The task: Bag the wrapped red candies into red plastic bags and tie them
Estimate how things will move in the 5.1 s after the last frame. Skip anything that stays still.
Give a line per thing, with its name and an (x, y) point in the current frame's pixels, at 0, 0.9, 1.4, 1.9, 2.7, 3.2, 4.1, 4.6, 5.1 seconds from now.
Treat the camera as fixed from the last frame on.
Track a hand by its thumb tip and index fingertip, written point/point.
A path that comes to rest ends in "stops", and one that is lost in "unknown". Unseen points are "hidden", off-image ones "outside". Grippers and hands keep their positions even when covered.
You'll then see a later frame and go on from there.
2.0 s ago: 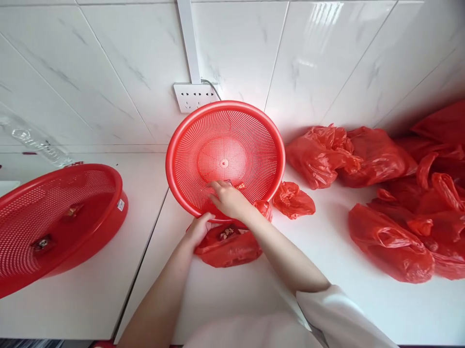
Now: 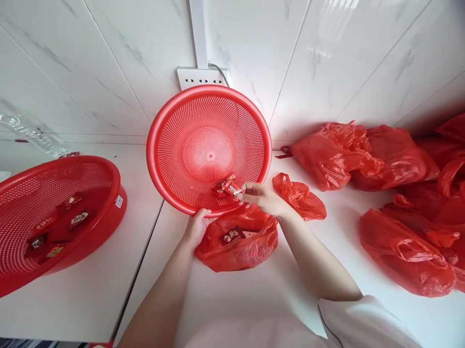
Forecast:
red plastic colander: (209, 152) (230, 155) (228, 154) (226, 154) (223, 153) (228, 155) (213, 155) (197, 130) (245, 106)
red plastic colander: (52, 217) (52, 217) (52, 217) (52, 217) (52, 217) (52, 217) (52, 217) (52, 217) (6, 239)
dark red wrapped candy: (233, 189) (224, 258) stops
dark candy with white lettering: hidden (241, 190) (233, 226) stops
red candy with white emblem: hidden hidden (227, 195) (226, 206) (223, 209) (219, 246) stops
red candy with gold lettering: (230, 178) (230, 178) (230, 178) (230, 178) (230, 178) (241, 190) (237, 241) stops
left hand: (211, 210)/(219, 202) (217, 215)/(223, 206) (218, 214)/(222, 202) (217, 213)/(224, 202) (217, 213)/(223, 207) (218, 214)/(226, 206) (214, 211)/(221, 207) (209, 213)/(218, 203) (132, 223)/(89, 216)
right hand: (237, 195)/(240, 198) (238, 192)/(234, 189) (229, 204)/(223, 200) (235, 196)/(232, 189) (230, 207)/(221, 209) (240, 195)/(235, 194) (248, 200)/(236, 197) (255, 189)/(257, 178) (290, 173)/(298, 159)

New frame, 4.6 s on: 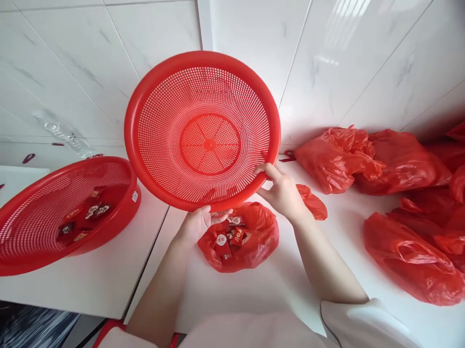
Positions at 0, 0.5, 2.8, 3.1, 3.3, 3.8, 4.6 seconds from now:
red plastic colander: (203, 133) (246, 113) (50, 230) stops
red plastic colander: (64, 211) (52, 219) (185, 169) stops
left hand: (212, 205)/(221, 198) (146, 212)/(112, 204) (206, 213)/(211, 206) (206, 221)/(205, 225) (223, 243)/(209, 246) (206, 232)/(203, 237) (182, 212)/(185, 204)
right hand: (253, 185)/(255, 175) (284, 170)/(291, 158) unknown

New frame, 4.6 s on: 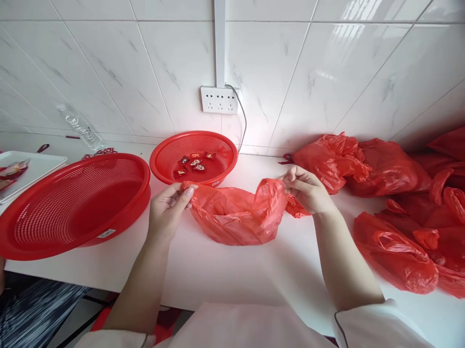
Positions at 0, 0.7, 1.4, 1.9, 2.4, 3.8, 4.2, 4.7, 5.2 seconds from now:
red plastic bag with candies: (237, 214) (232, 193) (230, 205) (229, 201) (244, 200) (255, 190) (246, 207) (361, 187) outside
left hand: (194, 190)/(195, 185) (183, 150)/(184, 138) (244, 169)/(244, 188) (249, 185)/(250, 189) (233, 179)/(239, 185) (202, 182)/(198, 185) (198, 170)/(200, 155) (208, 169)/(208, 162) (209, 168)/(210, 163)
right hand: (284, 182)/(288, 183) (381, 140)/(358, 142) (249, 181)/(248, 175) (259, 216)/(264, 208) (248, 182)/(242, 170) (295, 158)/(292, 166) (225, 222)/(229, 192) (373, 185)/(358, 159) (428, 188)/(436, 196)

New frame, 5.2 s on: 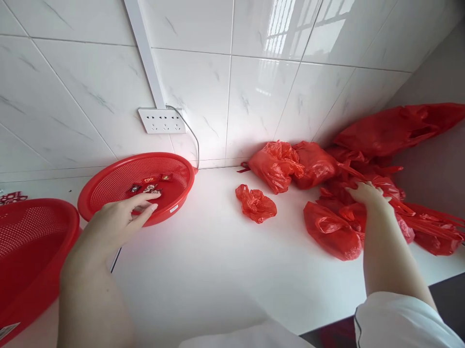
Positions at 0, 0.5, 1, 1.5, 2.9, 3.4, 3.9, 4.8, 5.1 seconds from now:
red plastic bag with candies: (378, 211) (355, 217) stops
crumpled red plastic bag: (256, 204) (238, 208) (181, 215) (210, 206) (207, 229) (202, 227) (209, 226) (208, 224) (203, 237)
left hand: (155, 205)/(158, 197) (174, 214)/(176, 200) (191, 201)/(195, 200) (185, 211)/(184, 199) unknown
right hand: (340, 181)/(346, 186) (245, 213)/(236, 201) (209, 205)/(206, 208) (254, 173)/(246, 172) (237, 218)/(224, 216) (219, 207)/(223, 216) (231, 221)/(230, 217) (226, 229)/(218, 210) (228, 234)/(217, 216)

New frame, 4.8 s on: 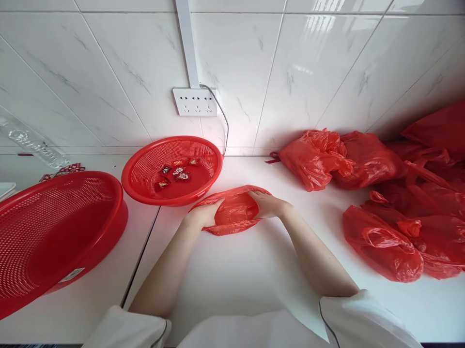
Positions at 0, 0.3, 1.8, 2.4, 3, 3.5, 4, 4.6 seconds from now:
red plastic colander: (172, 170) (172, 170) (178, 165) (199, 141) (201, 154) (191, 156) (209, 154) (196, 154)
crumpled red plastic bag: (234, 211) (229, 224) (250, 255) (230, 230) stops
dark candy with white lettering: (183, 176) (183, 176) (183, 176) (183, 176) (215, 208) (231, 202) (233, 226) (233, 226)
red wrapped candy: hidden hidden (230, 182) (230, 182) (230, 182) (230, 182) (232, 186) (229, 194)
left hand: (213, 225)/(224, 197) (225, 225)/(226, 212) (187, 202)/(188, 195) (197, 196)/(202, 189) (205, 213)/(211, 201) (201, 210)/(208, 203) (211, 215)/(214, 205) (204, 211)/(210, 200)
right hand: (251, 218)/(243, 198) (255, 224)/(243, 204) (261, 241)/(250, 238) (221, 237)/(221, 222) (223, 225)/(215, 204) (231, 207)/(234, 210) (234, 199)/(231, 183) (234, 202)/(229, 199)

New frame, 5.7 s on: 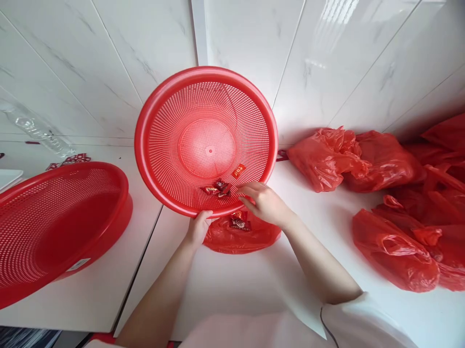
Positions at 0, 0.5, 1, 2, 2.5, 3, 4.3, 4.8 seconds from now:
red plastic colander: (206, 143) (217, 149) (206, 147) (210, 147) (238, 154) (226, 149) (198, 146) (246, 154)
red candy with gold lettering: (238, 171) (243, 194) (245, 195) (238, 227) (238, 227) (238, 227) hidden hidden
red and gold wrapped candy: (210, 190) (210, 190) (210, 190) (210, 190) (220, 206) (235, 194) (229, 225) hidden
dark red wrapped candy: (219, 184) (219, 184) (219, 184) (219, 184) (219, 184) (219, 184) (219, 184) (240, 197)
left hand: (214, 210)/(216, 200) (214, 210)/(218, 201) (209, 208)/(212, 201) (212, 209)/(216, 198) (221, 217)/(225, 205) (216, 212)/(221, 202) (205, 206)/(210, 197) (228, 220)/(233, 205)
right hand: (244, 198)/(235, 194) (245, 210)/(234, 198) (245, 197)/(241, 194) (236, 201)/(230, 199) (225, 221)/(218, 203) (233, 198)/(227, 194) (235, 230)/(218, 221) (238, 199)/(239, 188)

